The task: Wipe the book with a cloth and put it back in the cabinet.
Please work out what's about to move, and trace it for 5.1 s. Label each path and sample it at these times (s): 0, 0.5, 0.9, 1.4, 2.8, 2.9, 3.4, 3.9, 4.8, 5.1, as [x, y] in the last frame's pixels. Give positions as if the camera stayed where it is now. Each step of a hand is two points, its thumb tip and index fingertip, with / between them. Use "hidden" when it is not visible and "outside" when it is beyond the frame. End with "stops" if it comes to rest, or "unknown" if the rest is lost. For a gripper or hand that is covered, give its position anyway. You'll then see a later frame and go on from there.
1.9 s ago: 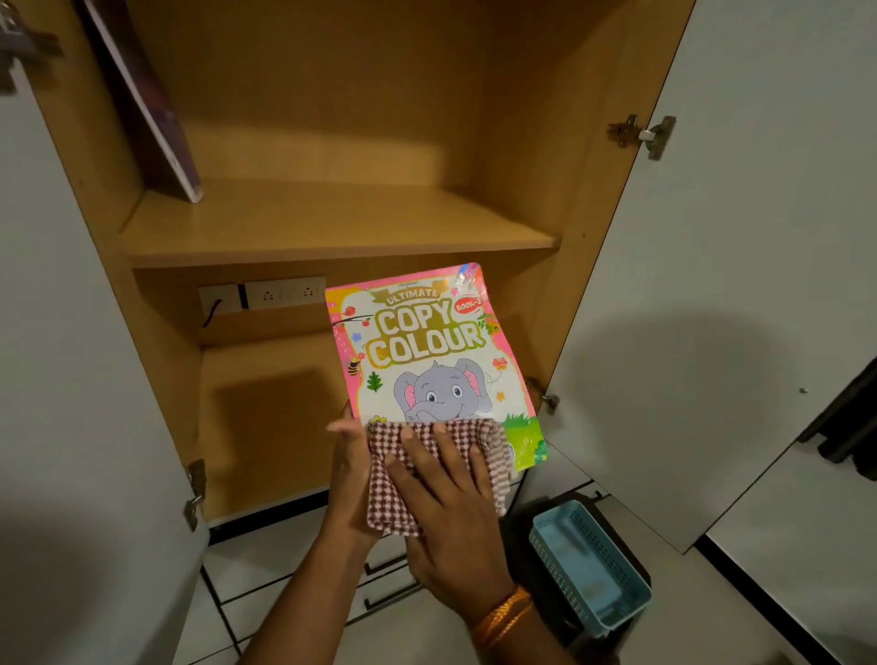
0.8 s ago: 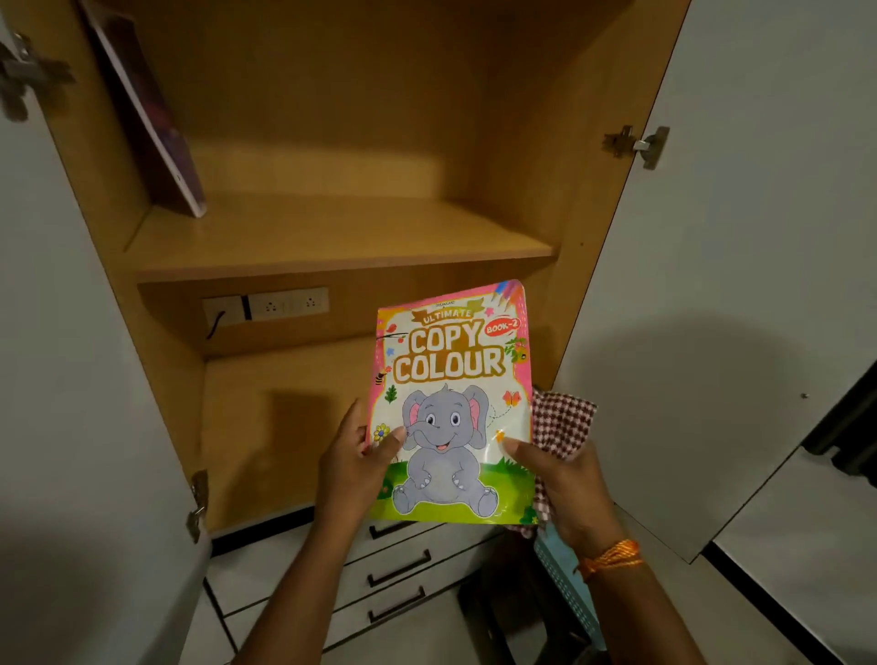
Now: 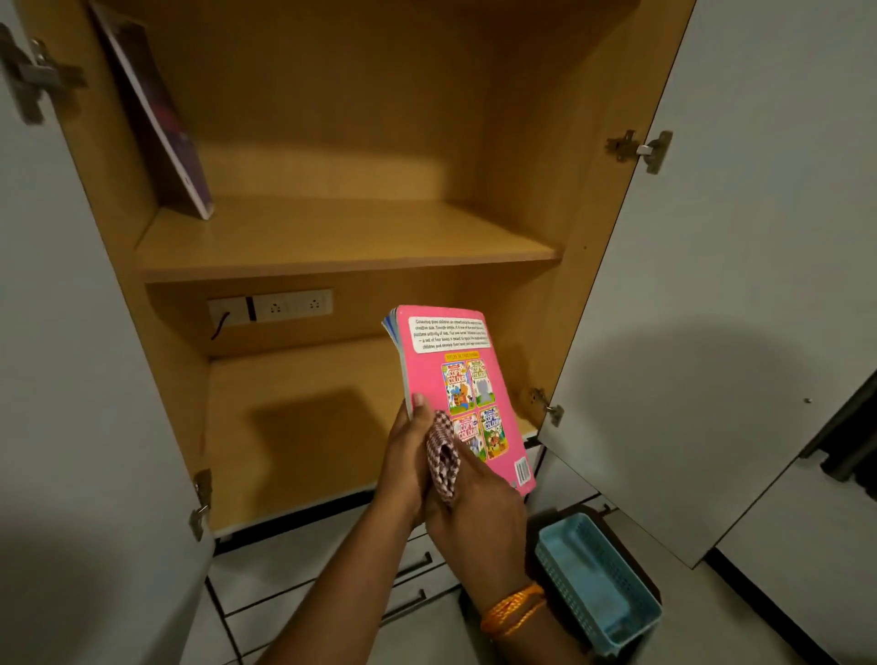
pink Copy Colour colouring book: [463, 404] [468, 446] [462, 450] [478, 452] [421, 439] [427, 440] [417, 402] [412, 420] [454, 376] [429, 351]
red and white checkered cloth: [443, 457] [459, 398] [488, 408] [422, 404] [479, 419] [477, 407] [421, 486] [494, 422] [500, 379] [515, 336]
left hand: [425, 398]/[445, 391] [405, 418]/[424, 421] [395, 425]/[414, 417] [416, 442]/[441, 424] [368, 419]/[394, 413] [382, 418]/[399, 410] [344, 420]/[398, 408] [345, 423]/[382, 406] [470, 391]/[456, 363] [430, 342]/[410, 300]
right hand: [429, 480]/[429, 436] [463, 424]/[465, 371] [456, 431]/[466, 380] [391, 451]/[376, 387] [471, 435]/[475, 396] [459, 423]/[461, 381] [383, 530]/[376, 466] [485, 431]/[491, 398] [468, 383]/[472, 351] [478, 339]/[481, 318]

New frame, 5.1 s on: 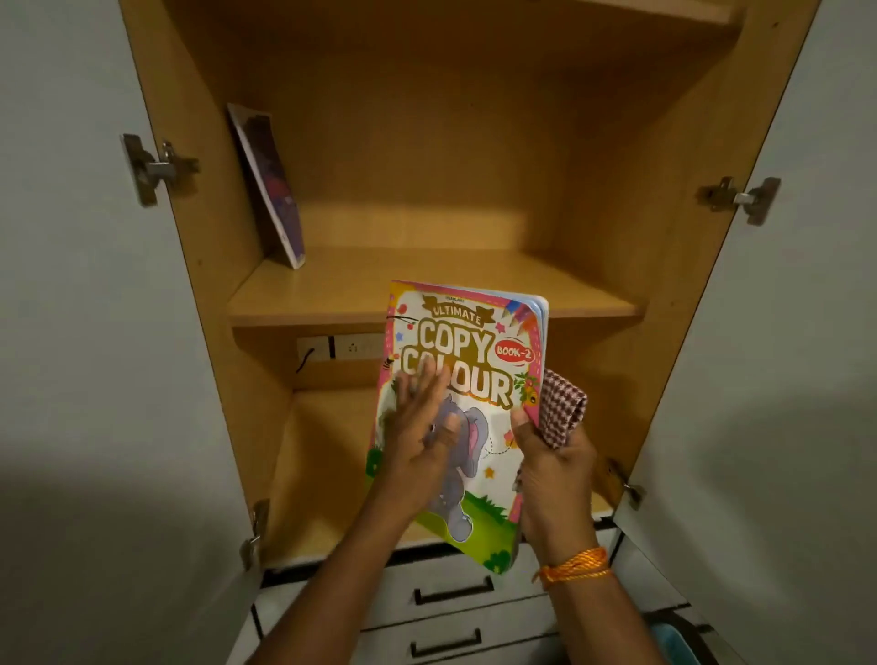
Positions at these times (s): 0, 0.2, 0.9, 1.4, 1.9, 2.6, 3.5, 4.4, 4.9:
pink Copy Colour colouring book: [459, 418] [448, 382] [404, 251] [357, 192] [328, 206] [301, 196] [283, 196] stops
red and white checkered cloth: [558, 411] [564, 358] [504, 225] [389, 214] [347, 235] [317, 226] [306, 227] [388, 226] [433, 253]
left hand: [459, 409]/[446, 362] [405, 361]/[379, 296] [345, 257]/[345, 230] [343, 202]/[332, 185] [327, 215]/[317, 194] [298, 210]/[291, 188] [288, 222]/[270, 182] [372, 215]/[372, 217] [411, 232]/[415, 242]
right hand: [514, 411]/[520, 387] [515, 365]/[522, 350] [487, 224]/[483, 220] [377, 204]/[373, 204] [334, 219]/[325, 217] [310, 219]/[301, 211] [297, 217]/[288, 215] [388, 197]/[377, 201] [453, 243]/[435, 250]

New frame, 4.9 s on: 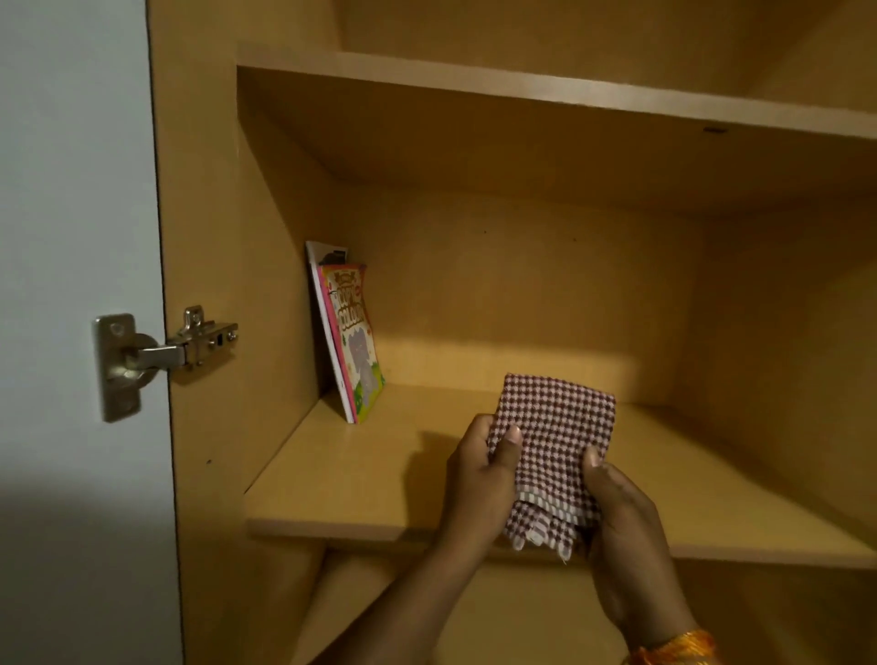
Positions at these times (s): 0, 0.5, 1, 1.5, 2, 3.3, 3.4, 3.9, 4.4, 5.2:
red and white checkered cloth: [551, 459] outside hidden hidden hidden hidden hidden hidden hidden hidden
left hand: [520, 425]/[522, 435] [740, 643]/[719, 575] unknown
right hand: [586, 450]/[552, 451] outside unknown

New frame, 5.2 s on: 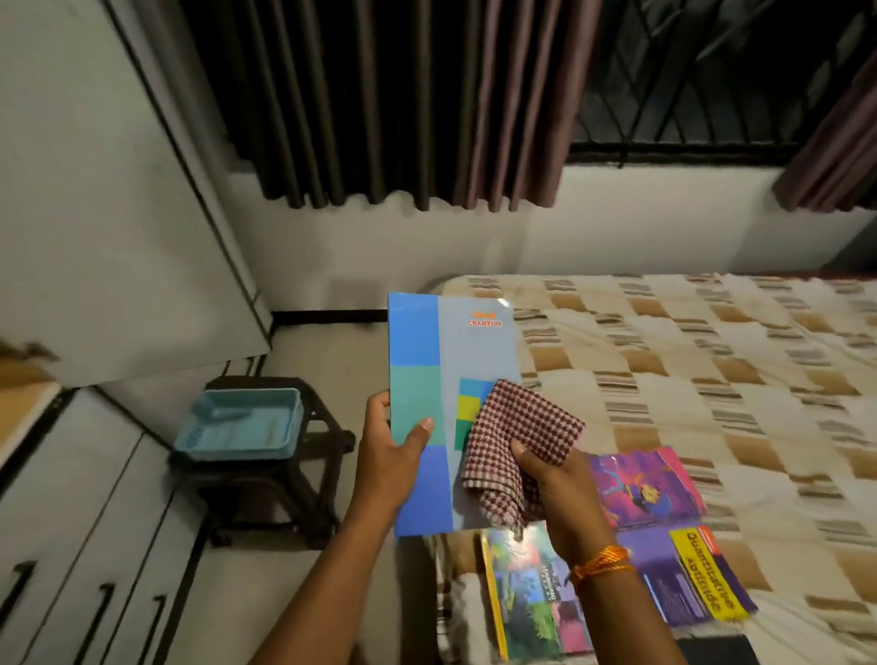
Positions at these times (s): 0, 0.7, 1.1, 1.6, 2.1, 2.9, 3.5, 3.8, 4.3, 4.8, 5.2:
red and white checkered cloth: [517, 447] [171, 472] outside outside outside outside outside outside outside outside outside
blue notebook with coloured squares: [454, 414] outside hidden hidden hidden hidden hidden hidden hidden hidden hidden
left hand: [427, 420]/[408, 401] [13, 530]/outside outside outside outside outside outside outside outside outside outside
right hand: [513, 448]/[513, 431] [169, 471]/[162, 439] outside outside outside outside outside outside outside outside outside

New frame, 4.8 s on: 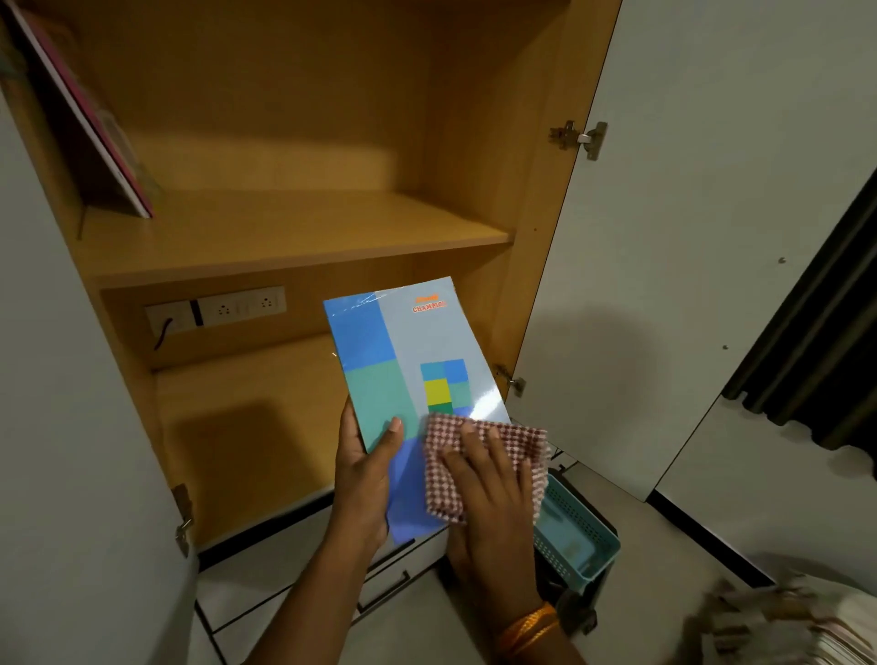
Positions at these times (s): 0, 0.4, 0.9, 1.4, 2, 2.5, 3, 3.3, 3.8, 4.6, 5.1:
red and white checkered cloth: [485, 466] [535, 468] [517, 443] [445, 478] [492, 394] [490, 393] [438, 406] [491, 391] [447, 401] [456, 447] [477, 453]
blue notebook with coloured squares: [418, 400] [432, 414] [450, 413] [442, 409] [451, 442] [452, 447] [468, 450] [451, 448] [448, 450] [425, 430] [421, 417]
left hand: [399, 422]/[376, 391] [395, 422]/[379, 394] [439, 422]/[413, 385] [437, 410]/[441, 403] [410, 419]/[431, 413] [406, 417]/[428, 411] [412, 429]/[430, 414] [392, 418]/[431, 418] [390, 422]/[420, 411] [377, 425]/[426, 419] [375, 422]/[411, 411]
right hand: [453, 502]/[444, 444] [532, 433]/[508, 434] [483, 450]/[491, 443] [430, 498]/[429, 439] [485, 410]/[497, 377] [464, 411]/[475, 365] [403, 443]/[392, 380] [467, 412]/[474, 362] [408, 427]/[403, 369] [417, 476]/[414, 414] [469, 472]/[467, 423]

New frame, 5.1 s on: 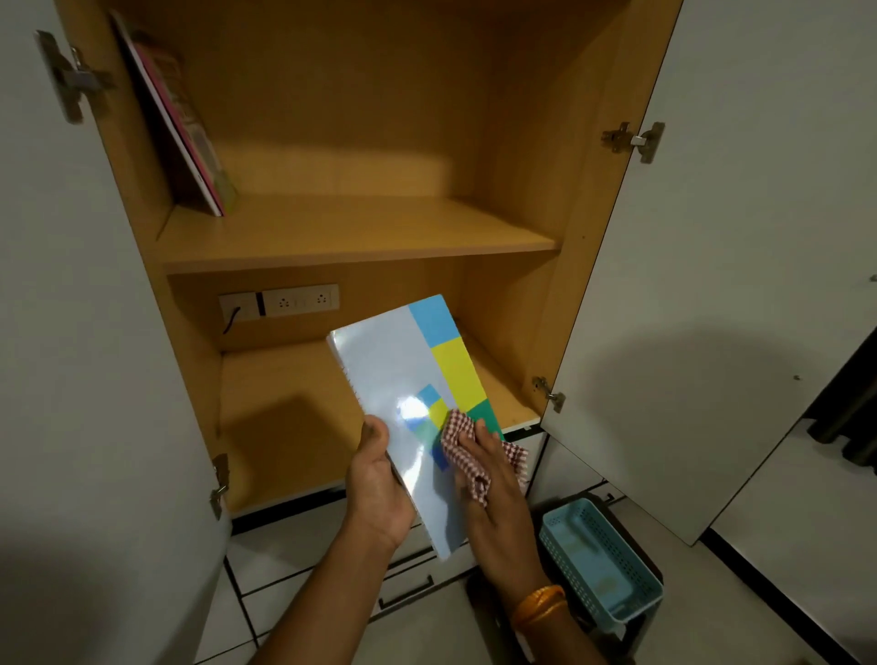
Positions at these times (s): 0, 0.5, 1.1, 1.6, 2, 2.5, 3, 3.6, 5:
red and white checkered cloth: [476, 457] [471, 394] [481, 297] [434, 210] [401, 165] [333, 136] [263, 172] [231, 174] [325, 176]
blue notebook with coloured squares: [426, 414] [467, 363] [408, 280] [338, 220] [317, 175] [312, 109] [254, 117] [218, 123] [220, 123]
left hand: [379, 413]/[419, 408] [446, 384]/[463, 366] [376, 286]/[363, 257] [306, 241]/[302, 218] [293, 188]/[281, 166] [308, 122]/[293, 104] [250, 132]/[243, 113] [218, 137]/[209, 119] [306, 142]/[300, 156]
right hand: [466, 475]/[469, 425] [443, 391]/[462, 354] [449, 290]/[454, 278] [399, 217]/[405, 202] [385, 165]/[384, 153] [332, 143]/[326, 109] [251, 145]/[243, 126] [216, 148]/[208, 139] [327, 149]/[317, 146]

